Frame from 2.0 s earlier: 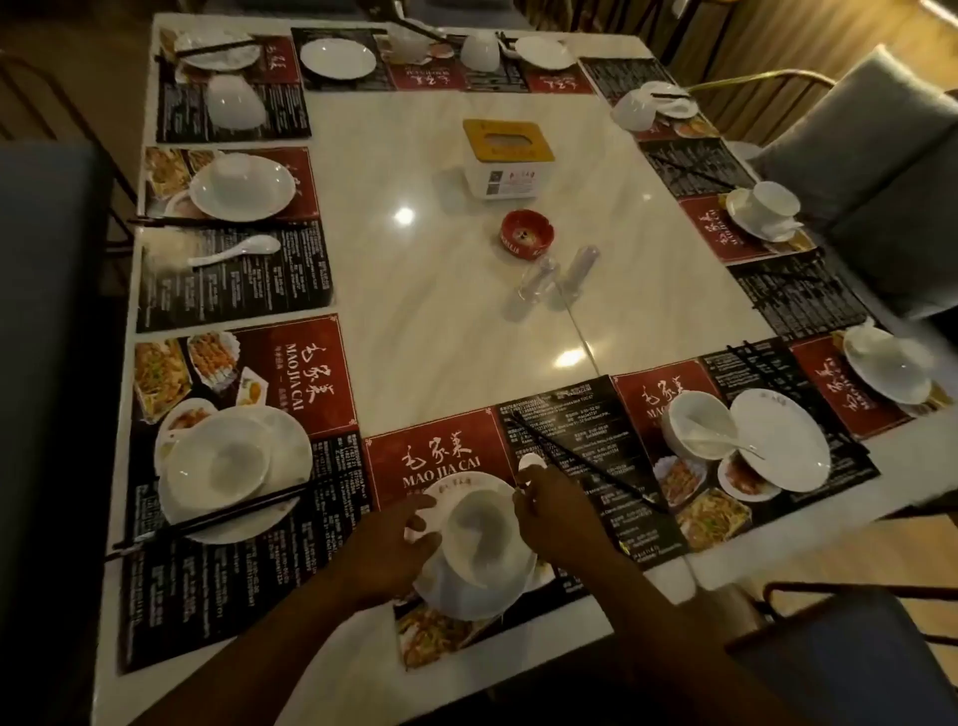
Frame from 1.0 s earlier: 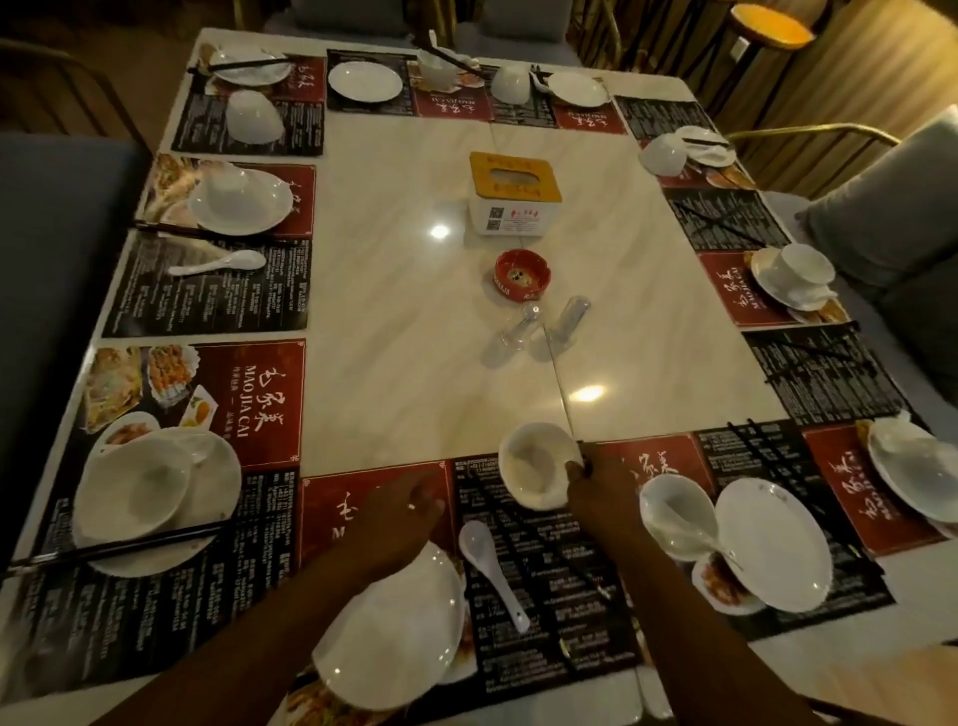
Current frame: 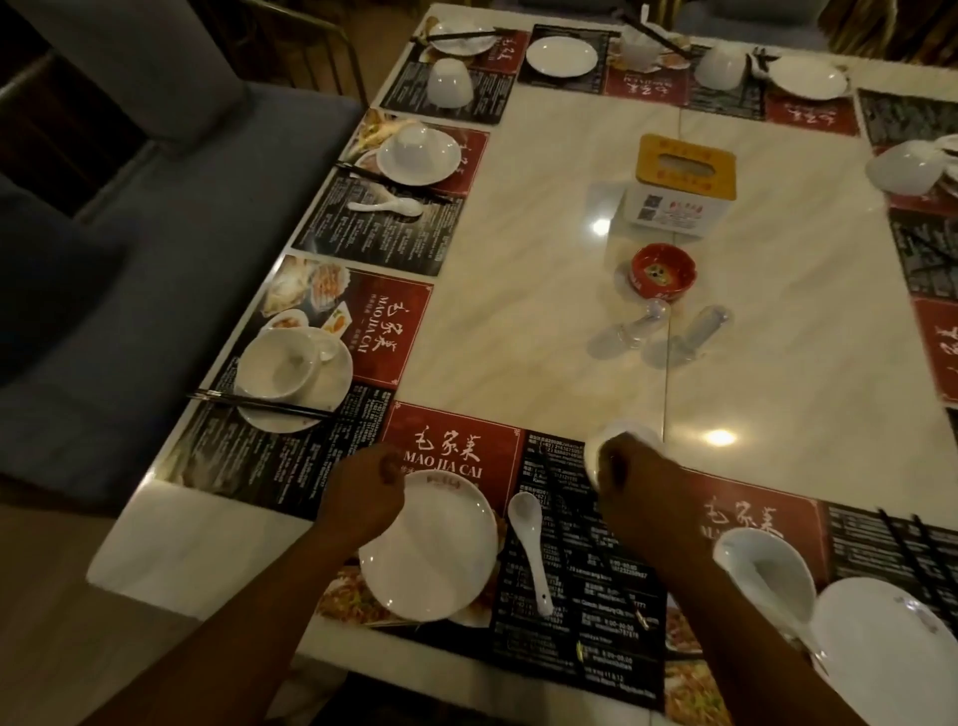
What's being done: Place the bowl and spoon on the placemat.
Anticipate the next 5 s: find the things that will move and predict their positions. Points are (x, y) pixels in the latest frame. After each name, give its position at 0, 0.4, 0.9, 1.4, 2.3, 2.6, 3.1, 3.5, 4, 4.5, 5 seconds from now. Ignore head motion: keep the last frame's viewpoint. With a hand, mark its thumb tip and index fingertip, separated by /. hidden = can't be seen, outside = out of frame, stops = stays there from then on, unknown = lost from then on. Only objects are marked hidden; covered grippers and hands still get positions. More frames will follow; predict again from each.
black chopstick: (566, 561) (566, 561) (566, 561) (566, 561) (567, 579) (541, 553) (416, 566) (417, 569) (404, 555) (413, 544) (424, 542)
black chopstick: (602, 554) (602, 554) (602, 554) (602, 554) (602, 554) (602, 554) (597, 544) (459, 583) (422, 556) (421, 543) (426, 545)
left hand: (395, 470)/(405, 462) (379, 510)/(390, 482) (371, 525)/(387, 498) (369, 528)/(381, 504) (522, 533)/(526, 524) (542, 522)/(546, 526) (432, 525)/(426, 512) (429, 520)/(421, 516) (383, 503)/(392, 485) (383, 519)/(397, 493) (382, 517)/(397, 490)
right hand: (604, 459)/(600, 460) (479, 556)/(487, 548) (487, 569)/(488, 567) (490, 568)/(489, 567) (567, 581)/(568, 577) (550, 572)/(546, 563) (605, 561)/(602, 542) (459, 568)/(464, 560) (420, 541)/(437, 538) (404, 564)/(430, 543) (423, 561)/(435, 557)

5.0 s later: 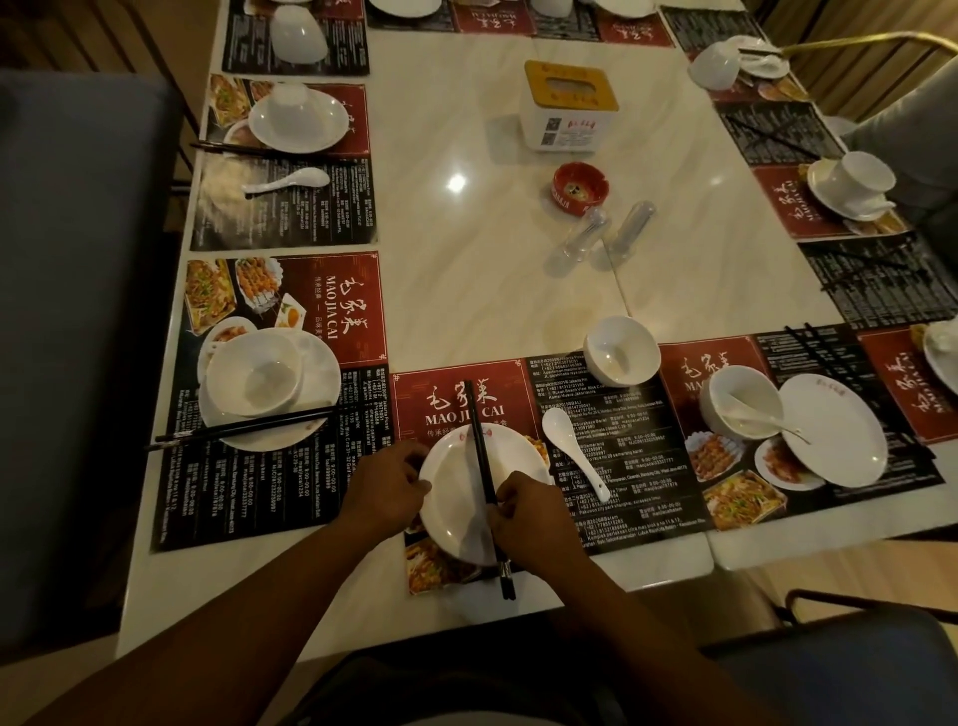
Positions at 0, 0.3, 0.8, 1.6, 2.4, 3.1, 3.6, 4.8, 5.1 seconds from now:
small white bowl: (621, 352) (621, 352) (621, 352) (621, 352) (621, 352) (617, 351) (595, 418) (602, 431) (602, 431)
white ceramic spoon: (573, 449) (573, 449) (573, 449) (570, 443) (676, 440) (710, 462) (710, 462) (655, 454) (666, 422)
left hand: (430, 485)/(434, 455) (430, 484)/(433, 454) (430, 485)/(433, 455) (432, 449)/(437, 431) (571, 387)/(564, 369) (597, 364)/(587, 356) (556, 445)/(572, 401) (546, 457)/(537, 420) (521, 448)/(526, 414)
right hand: (490, 504)/(498, 496) (490, 505)/(499, 494) (488, 509)/(497, 500) (558, 479)/(560, 479) (649, 469)/(666, 465) (639, 341)/(633, 335) (628, 417)/(607, 391) (657, 492)/(667, 485) (661, 459)/(658, 456)

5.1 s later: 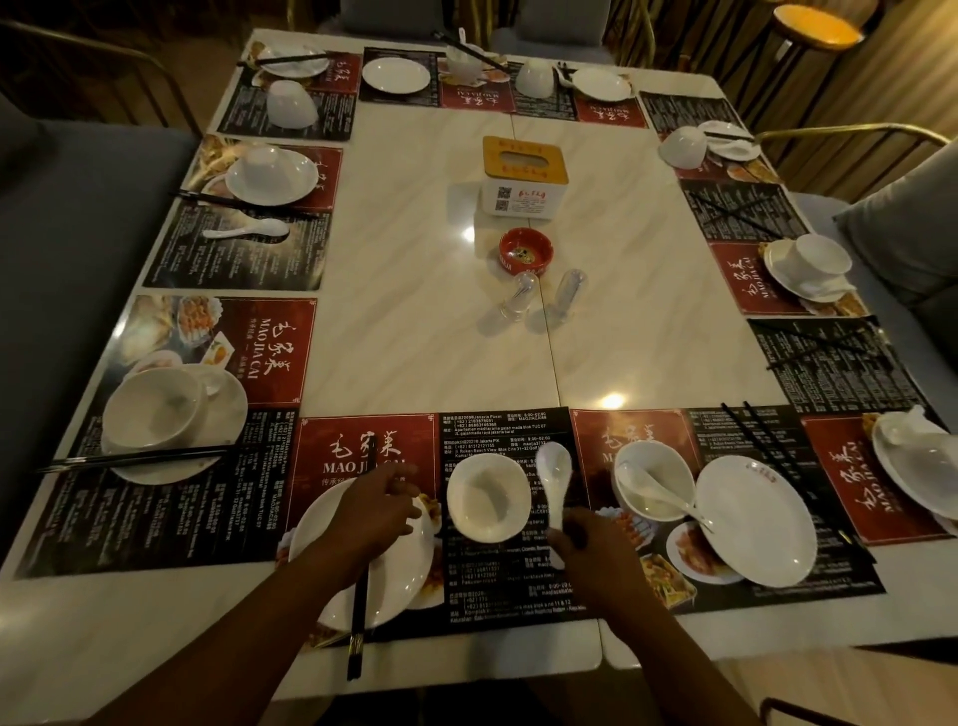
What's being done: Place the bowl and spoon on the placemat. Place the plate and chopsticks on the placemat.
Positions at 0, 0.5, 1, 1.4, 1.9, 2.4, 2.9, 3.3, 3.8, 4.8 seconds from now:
white ceramic spoon: (555, 494) (487, 521) stops
small white bowl: (653, 481) (653, 481) (653, 481) (653, 481) (653, 481) (653, 481) (653, 481) (653, 481) (649, 479) (698, 403)
white ceramic spoon: (663, 494) (663, 494) (663, 494) (663, 494) (663, 494) (663, 494) (663, 494) (663, 494) (664, 494) (706, 406)
left hand: (400, 506)/(415, 470) (390, 508)/(407, 475) (423, 512)/(430, 481) (448, 519)/(456, 482) (444, 519)/(454, 482) (414, 517)/(415, 483) (406, 487)/(411, 468) (558, 460)/(574, 448) (622, 463)/(616, 449) (687, 404)/(668, 385)
right hand: (545, 532)/(544, 529) (489, 547)/(503, 543) (520, 504)/(535, 514) (518, 507)/(516, 488) (513, 510)/(513, 487) (534, 515)/(531, 511) (586, 592)/(582, 587) (702, 561)/(700, 552) (706, 456)/(708, 457) (726, 391)/(714, 377)

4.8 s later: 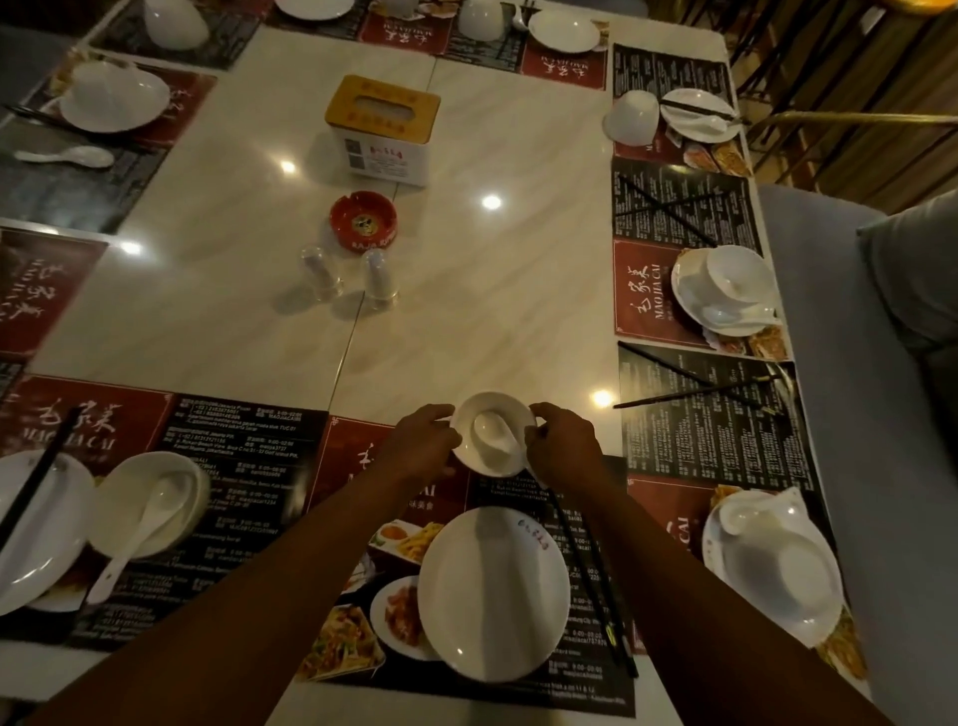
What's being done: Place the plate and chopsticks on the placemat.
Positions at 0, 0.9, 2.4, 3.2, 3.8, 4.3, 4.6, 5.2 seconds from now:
white plate with red lettering: (493, 593) (491, 595) (375, 588) stops
black chopstick: (584, 576) (584, 576) (584, 576) (584, 576) (565, 561) (525, 630) (424, 633) (359, 615)
black chopstick: (611, 584) (611, 584) (611, 584) (611, 584) (611, 584) (595, 551) (591, 548) (419, 635)
left hand: (453, 435)/(453, 407) (437, 545)/(450, 527) (314, 569)/(311, 561) (316, 556)/(307, 560) (515, 551)/(516, 551) (522, 565)/(522, 564) (425, 560)/(424, 553) (386, 533)/(388, 531)
right hand: (527, 426)/(528, 405) (540, 579)/(564, 538) (448, 574)/(449, 543) (454, 566)/(454, 546) (563, 570)/(568, 567) (584, 570)/(584, 570) (588, 552)/(589, 547) (425, 599)/(428, 590)

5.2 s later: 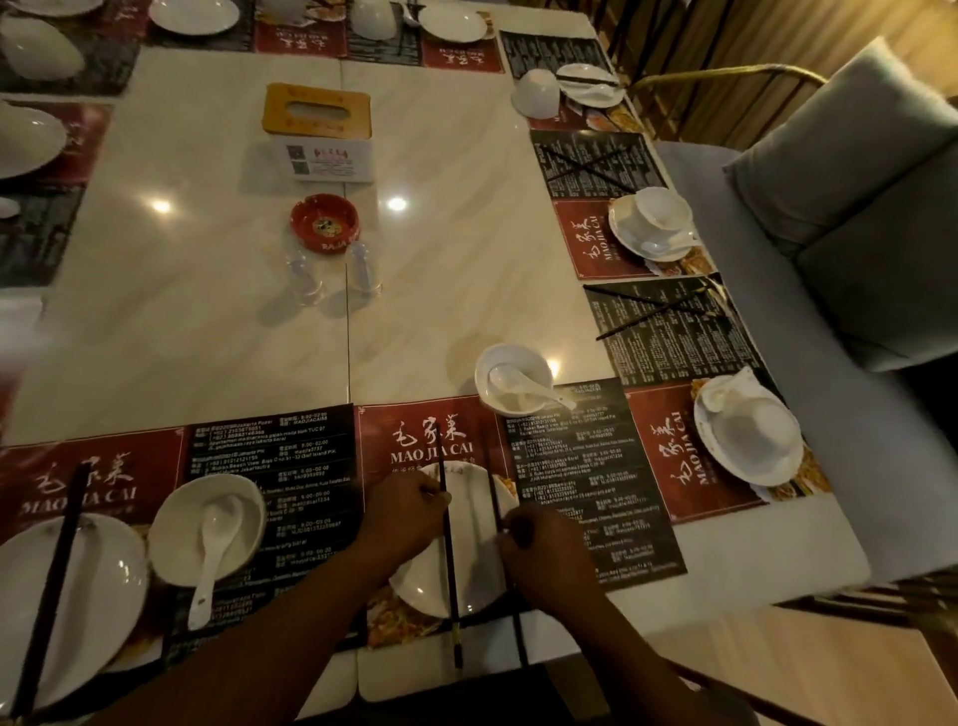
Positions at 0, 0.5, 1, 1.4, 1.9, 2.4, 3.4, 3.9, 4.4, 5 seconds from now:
small white bowl: (513, 379) (513, 379) (513, 379) (513, 379) (513, 379) (513, 379) (513, 379) (536, 396) (581, 467) (578, 468)
white ceramic spoon: (530, 386) (530, 386) (530, 386) (530, 386) (530, 386) (530, 386) (530, 386) (548, 405) (594, 476) (590, 476)
black chopstick: (451, 563) (446, 559) (453, 539) (455, 539) (453, 539) (454, 541) (460, 547) stops
black chopstick: (507, 561) (468, 548) (460, 540) (462, 539) (461, 539) (461, 541) stops
left hand: (443, 494)/(444, 493) (431, 485)/(436, 495) (388, 506)/(391, 494) (386, 504)/(394, 495) (387, 506)/(393, 498) (391, 509)/(397, 512) (460, 401)/(449, 384) (505, 401)/(510, 389) (541, 503)/(553, 466) (547, 507)/(551, 470)
right hand: (500, 534)/(499, 527) (466, 528)/(470, 522) (443, 548)/(461, 526) (445, 549)/(462, 525) (443, 543)/(463, 523) (514, 521)/(518, 517) (567, 351)/(560, 351) (560, 373)/(546, 372) (602, 442)/(590, 445) (602, 444)/(584, 438)

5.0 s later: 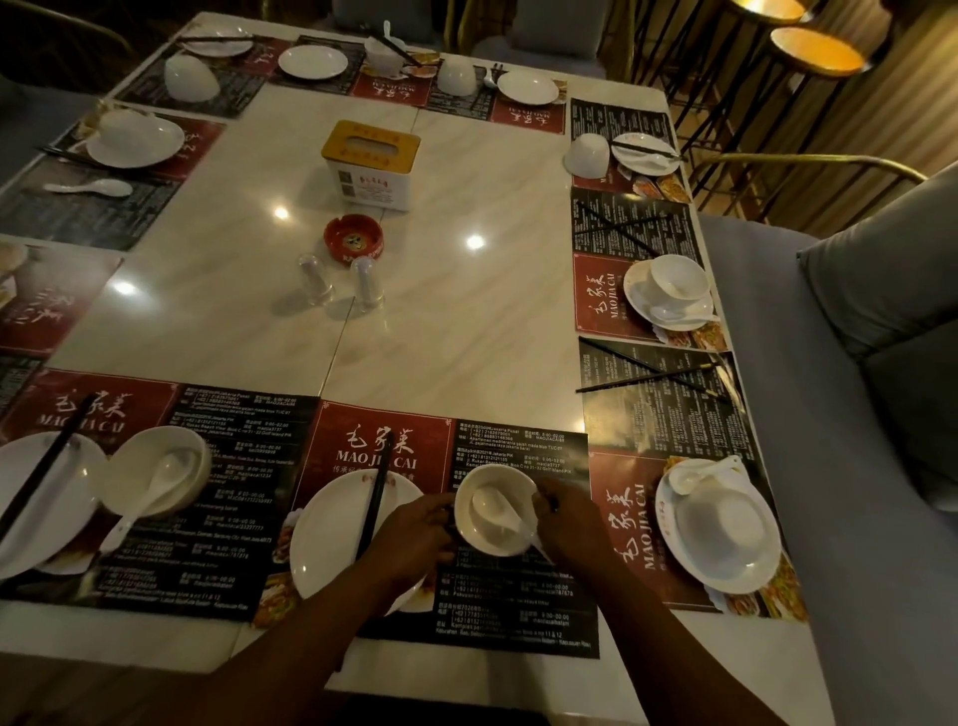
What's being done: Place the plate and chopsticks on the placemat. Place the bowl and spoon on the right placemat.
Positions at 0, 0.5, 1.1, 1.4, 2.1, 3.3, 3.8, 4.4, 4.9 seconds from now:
white ceramic spoon: (510, 521) (498, 534) (497, 531) (496, 531) (499, 531) (503, 543) stops
white ceramic spoon: (700, 473) (700, 473) (700, 473) (700, 473) (700, 473) (700, 475) (702, 478) (674, 475) (629, 416)
left hand: (453, 538)/(468, 502) (444, 528)/(453, 496) (447, 525)/(461, 502) (449, 524)/(463, 496) (455, 524)/(460, 493) (730, 520)/(697, 508) (687, 561)/(700, 551) (670, 529)/(664, 511) (716, 556)/(700, 541)
right hand: (534, 492)/(521, 483) (516, 567)/(524, 550) (507, 559)/(516, 549) (539, 528)/(542, 513) (540, 529)/(538, 515) (765, 482)/(751, 474) (748, 474)/(731, 468) (711, 466)/(693, 462) (671, 416)/(665, 412)

